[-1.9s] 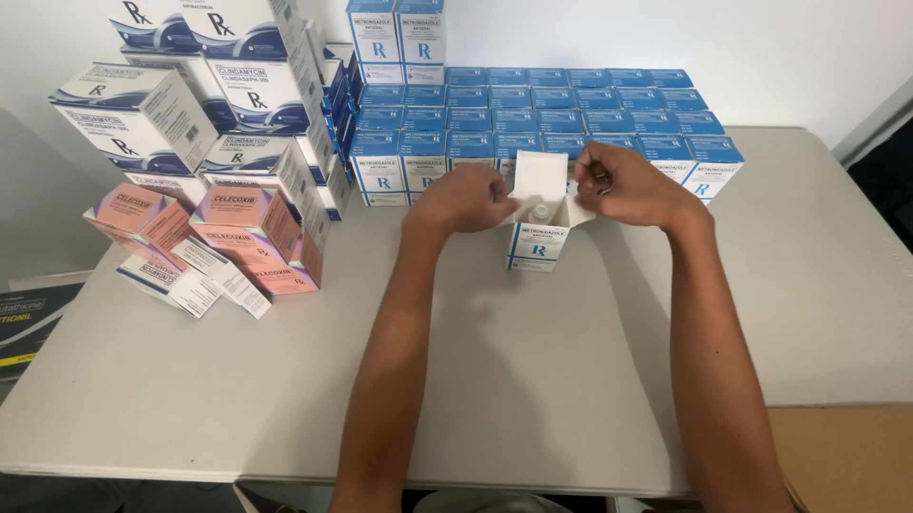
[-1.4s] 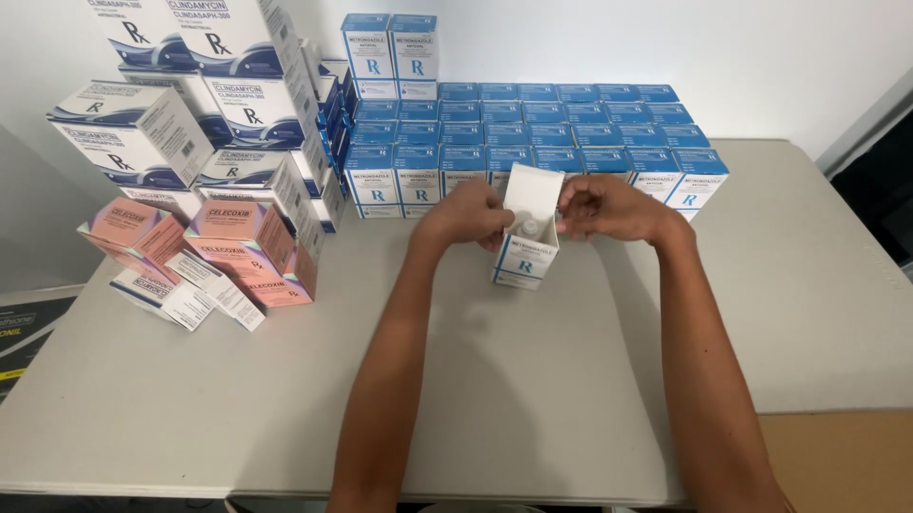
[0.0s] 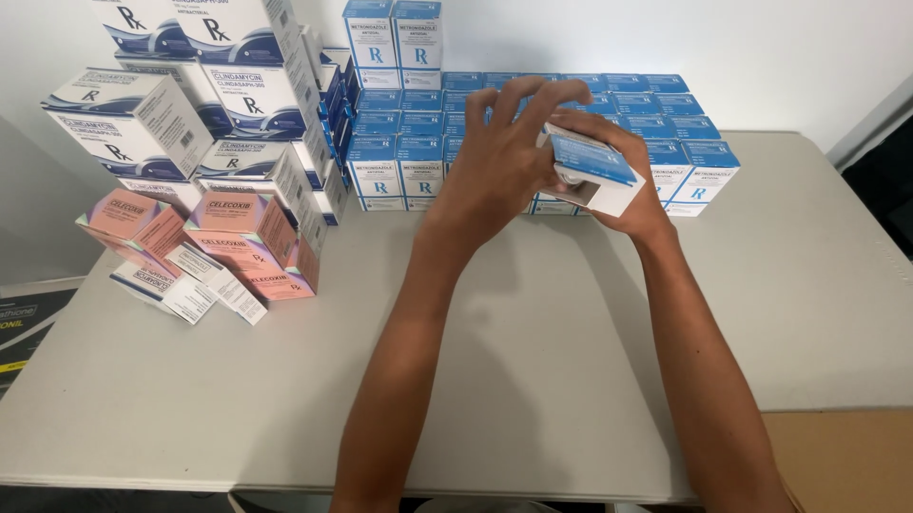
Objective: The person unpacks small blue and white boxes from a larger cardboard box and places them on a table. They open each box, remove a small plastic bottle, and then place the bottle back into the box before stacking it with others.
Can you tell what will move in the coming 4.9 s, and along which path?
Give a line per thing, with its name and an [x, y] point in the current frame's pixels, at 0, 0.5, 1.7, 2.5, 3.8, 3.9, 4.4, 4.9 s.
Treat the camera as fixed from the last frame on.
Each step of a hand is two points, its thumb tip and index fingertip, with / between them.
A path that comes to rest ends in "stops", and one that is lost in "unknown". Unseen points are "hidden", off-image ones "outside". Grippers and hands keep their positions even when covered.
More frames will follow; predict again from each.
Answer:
blue and white medicine box: [588, 174] [541, 211] [526, 222] stops
small clear plastic bottle: [568, 180] [545, 157] [522, 139] [546, 115] [550, 116] [550, 117] [529, 107] [532, 121]
left hand: [556, 186]/[538, 176] [549, 142]/[557, 105] [508, 100]/[497, 83] [532, 128]/[512, 99] [535, 131]/[534, 104] [534, 128]/[538, 106] [515, 115]/[514, 90] [484, 89]/[511, 94]
right hand: [544, 191]/[553, 123] [541, 239]/[531, 176] [545, 141]/[531, 113] [569, 136]/[560, 103] [529, 155]/[561, 100] [525, 155]/[561, 99] [531, 140]/[552, 82] [537, 156]/[551, 129]

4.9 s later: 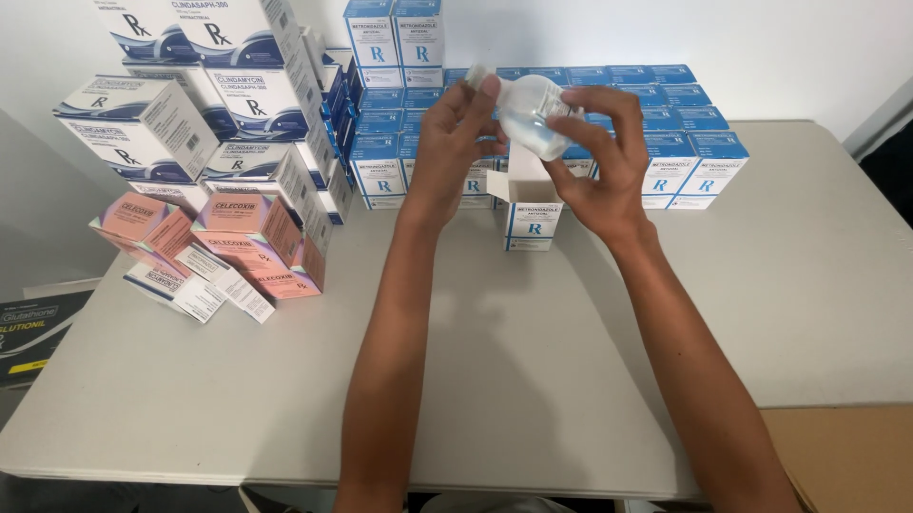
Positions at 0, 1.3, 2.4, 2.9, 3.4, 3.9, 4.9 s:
blue and white medicine box: [532, 219] [531, 222] [558, 222] [560, 220] [552, 223] [538, 227] [528, 220]
small clear plastic bottle: [534, 114] [528, 178] [542, 219] [542, 217] [537, 221] [536, 200] hidden
left hand: [484, 83]/[512, 87] [531, 158]/[535, 135] [536, 232]/[550, 209] [534, 232]/[549, 210] [532, 235]/[549, 216] [525, 210]/[532, 189] [520, 179]/[507, 158]
right hand: [540, 151]/[553, 122] [531, 224]/[585, 173] [520, 238]/[534, 192] [519, 236]/[549, 184] [518, 242]/[545, 184] [525, 228]/[564, 176] [538, 204]/[546, 194]

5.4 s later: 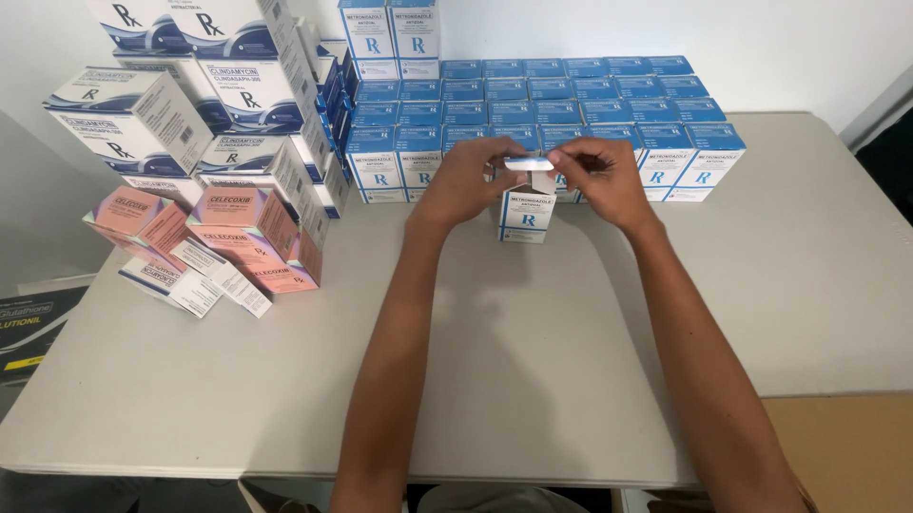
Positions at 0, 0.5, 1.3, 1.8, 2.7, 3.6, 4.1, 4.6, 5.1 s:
blue and white medicine box: [528, 209] [528, 204] [541, 194] [496, 12] [481, 28] [498, 34] [508, 37] stops
left hand: [526, 181]/[524, 150] [526, 187]/[526, 175] [526, 183]/[525, 160] [486, 17]/outside [454, 27]/outside outside outside outside outside
right hand: [550, 158]/[549, 160] [549, 184]/[549, 185] [552, 181]/[551, 152] [506, 32]/outside [480, 71]/[503, 25] [601, 60]/[617, 10] outside outside outside

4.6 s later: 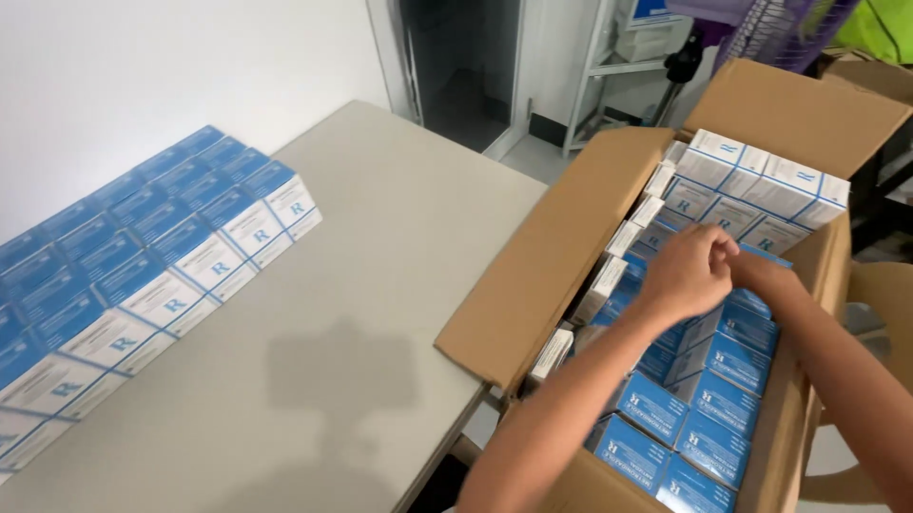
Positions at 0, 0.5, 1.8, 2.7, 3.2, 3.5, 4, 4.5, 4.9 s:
blue and white medicine box: [756, 271] [761, 280] [407, 148] [95, 345] [77, 344] [73, 359] [69, 354] [78, 361] [63, 360]
left hand: [720, 263]/[729, 257] [749, 282]/[727, 253] [441, 126]/[416, 92] [114, 326]/[113, 304] [101, 343]/[95, 307] [98, 339]/[99, 302] [117, 326]/[113, 308] [124, 349]/[95, 312] [109, 347]/[92, 322]
right hand: [710, 274]/[700, 267] [729, 243]/[746, 240] [451, 47]/[451, 78] [136, 307]/[126, 282] [143, 340]/[123, 297] [140, 372]/[132, 308] [133, 315]/[113, 298] [150, 381]/[123, 308] [121, 365]/[131, 303]

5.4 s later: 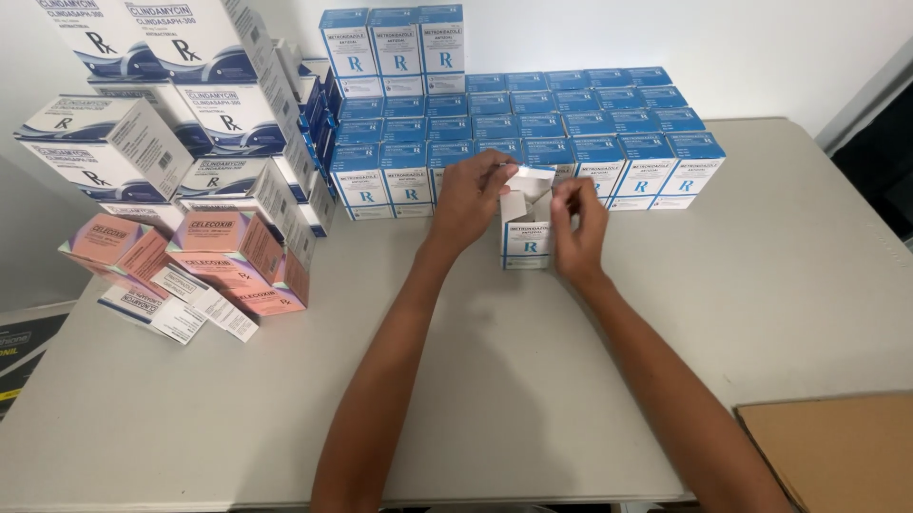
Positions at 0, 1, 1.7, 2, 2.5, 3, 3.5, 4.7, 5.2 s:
blue and white medicine box: [526, 237] [526, 246] [527, 271] [528, 254] [525, 255] [521, 253] [523, 250] [515, 245] [512, 246]
small clear plastic bottle: hidden hidden hidden hidden hidden hidden hidden [519, 165] [520, 135]
left hand: [515, 164]/[518, 164] [514, 166]/[514, 162] [518, 292]/[515, 224] [522, 268]/[509, 224] [526, 226]/[516, 205] [522, 231]/[510, 216] [527, 228]/[513, 224] [508, 112]/[501, 111] [502, 90]/[496, 84]
right hand: [553, 200]/[559, 201] [531, 169]/[530, 168] [549, 223]/[538, 219] [547, 206]/[542, 206] [542, 224]/[553, 219] [526, 234]/[539, 222] [539, 227]/[530, 220] [531, 251]/[525, 166] [510, 176]/[509, 113]

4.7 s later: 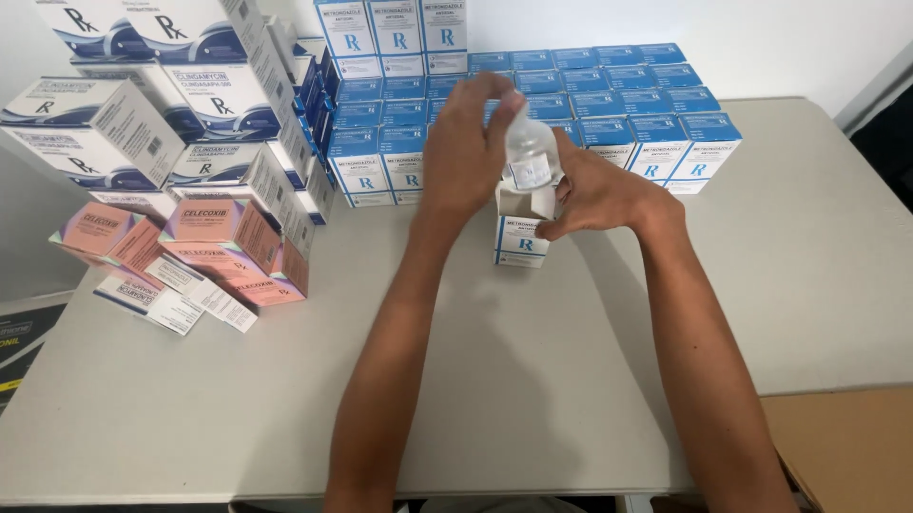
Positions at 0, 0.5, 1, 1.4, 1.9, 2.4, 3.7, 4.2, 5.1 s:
small clear plastic bottle: [528, 148] [529, 117] [532, 99] [543, 87] [523, 77] [530, 82] [513, 166] [525, 200] [524, 220]
left hand: [517, 92]/[509, 91] [511, 68]/[504, 63] [526, 96]/[511, 76] [515, 86]/[514, 80] [517, 86]/[472, 25] [542, 92]/[524, 65] [519, 176]/[498, 126] [529, 235]/[525, 184] [527, 177]/[515, 174]
right hand: [540, 238]/[533, 149] [519, 160]/[517, 93] [554, 108]/[541, 78] [530, 120]/[562, 57] [524, 125]/[538, 54] [519, 135]/[546, 65] [555, 200]/[547, 179] [564, 200]/[548, 187] [564, 198]/[565, 191]

